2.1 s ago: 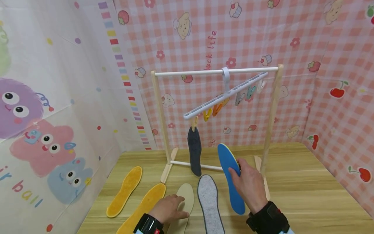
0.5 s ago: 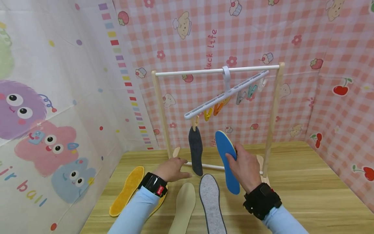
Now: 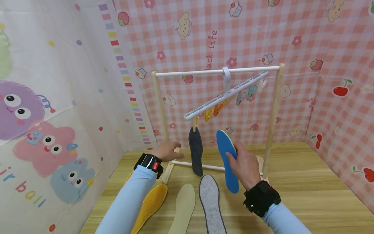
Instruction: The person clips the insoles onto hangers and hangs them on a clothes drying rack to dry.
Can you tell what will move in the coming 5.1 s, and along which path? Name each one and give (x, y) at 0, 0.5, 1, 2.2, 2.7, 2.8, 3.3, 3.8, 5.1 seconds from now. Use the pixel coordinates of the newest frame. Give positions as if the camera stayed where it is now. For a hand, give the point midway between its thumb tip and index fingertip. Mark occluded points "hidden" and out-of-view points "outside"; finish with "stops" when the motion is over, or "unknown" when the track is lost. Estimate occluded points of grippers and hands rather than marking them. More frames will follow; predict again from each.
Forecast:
blue insole: (228, 161) (228, 160) (226, 157) (228, 159) (233, 161) (233, 161) (234, 160) (234, 158) (230, 152)
white hanger with colored clips: (227, 95) (227, 95) (227, 95) (234, 96) (238, 97) (238, 98) (243, 98) stops
left hand: (183, 150) (183, 135) (188, 122) (216, 120) (222, 119) (224, 119) (227, 118) (229, 115) (224, 118)

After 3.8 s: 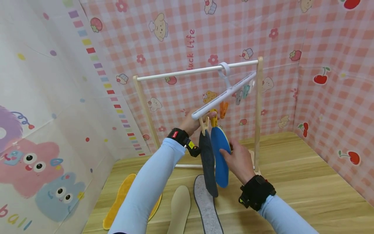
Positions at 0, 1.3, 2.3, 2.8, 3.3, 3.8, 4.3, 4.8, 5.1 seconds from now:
blue insole: (221, 157) (217, 151) (209, 139) stops
left hand: (213, 114) (210, 117) (193, 127) (184, 143) (182, 156) (186, 167) (187, 175) (187, 177) (187, 179)
right hand: (220, 144) (216, 141) (215, 147) (214, 150) (213, 157) (212, 161) (212, 168) (212, 172) (213, 175)

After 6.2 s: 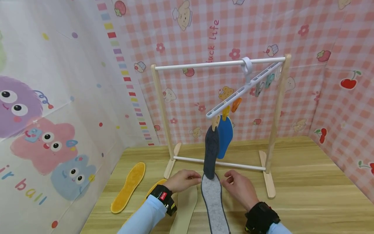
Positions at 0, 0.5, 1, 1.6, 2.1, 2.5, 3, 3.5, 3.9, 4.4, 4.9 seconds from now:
left hand: (200, 175) (201, 177) (201, 178) (200, 178) (200, 179) (202, 183) (204, 187) (207, 187) (208, 188) (208, 186) (208, 184)
right hand: (221, 175) (218, 180) (214, 182) (214, 183) (215, 184) (216, 182) (218, 182) (221, 179) (223, 177) stops

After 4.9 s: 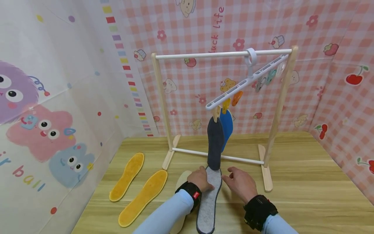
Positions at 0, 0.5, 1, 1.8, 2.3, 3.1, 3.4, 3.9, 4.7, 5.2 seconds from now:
gray felt insole: (209, 200) (207, 202) (200, 209) (209, 205) (215, 194) (222, 176) (222, 173) (222, 165) (224, 145) (229, 138)
left hand: (206, 177) (202, 182) (198, 192) (209, 189) (213, 176) (214, 161) (214, 159) (214, 156) (216, 141) (222, 135)
right hand: (223, 171) (224, 171) (224, 168) (230, 164) (235, 156) (238, 145) (239, 140) (236, 120) (234, 102) (231, 99)

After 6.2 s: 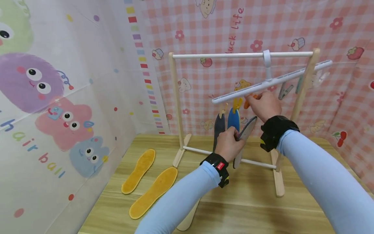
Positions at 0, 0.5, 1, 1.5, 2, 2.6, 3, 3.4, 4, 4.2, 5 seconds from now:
gray felt insole: (244, 138) (241, 133) (246, 128) (245, 125) (245, 121) stops
left hand: (238, 138) (236, 138) (241, 134) (241, 135) (240, 129) (244, 130) (243, 134) (243, 137) (241, 142) (238, 142) (229, 145)
right hand: (244, 102) (245, 102) (247, 102) (248, 101) (247, 101) (246, 103) (246, 104) (246, 109) (247, 112) (248, 114) (245, 124)

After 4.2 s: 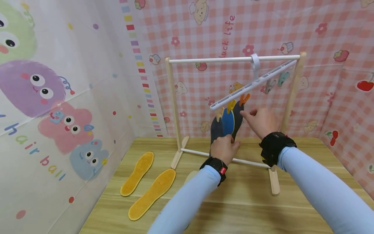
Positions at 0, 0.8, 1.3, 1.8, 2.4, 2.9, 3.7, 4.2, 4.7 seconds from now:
left hand: (233, 142) (225, 146) (221, 149) (216, 152) (206, 158) (198, 163) (192, 170) (191, 173) (191, 177)
right hand: (241, 115) (239, 124) (241, 129) (244, 134) (247, 140) (246, 151) (241, 164) (239, 168) (238, 172)

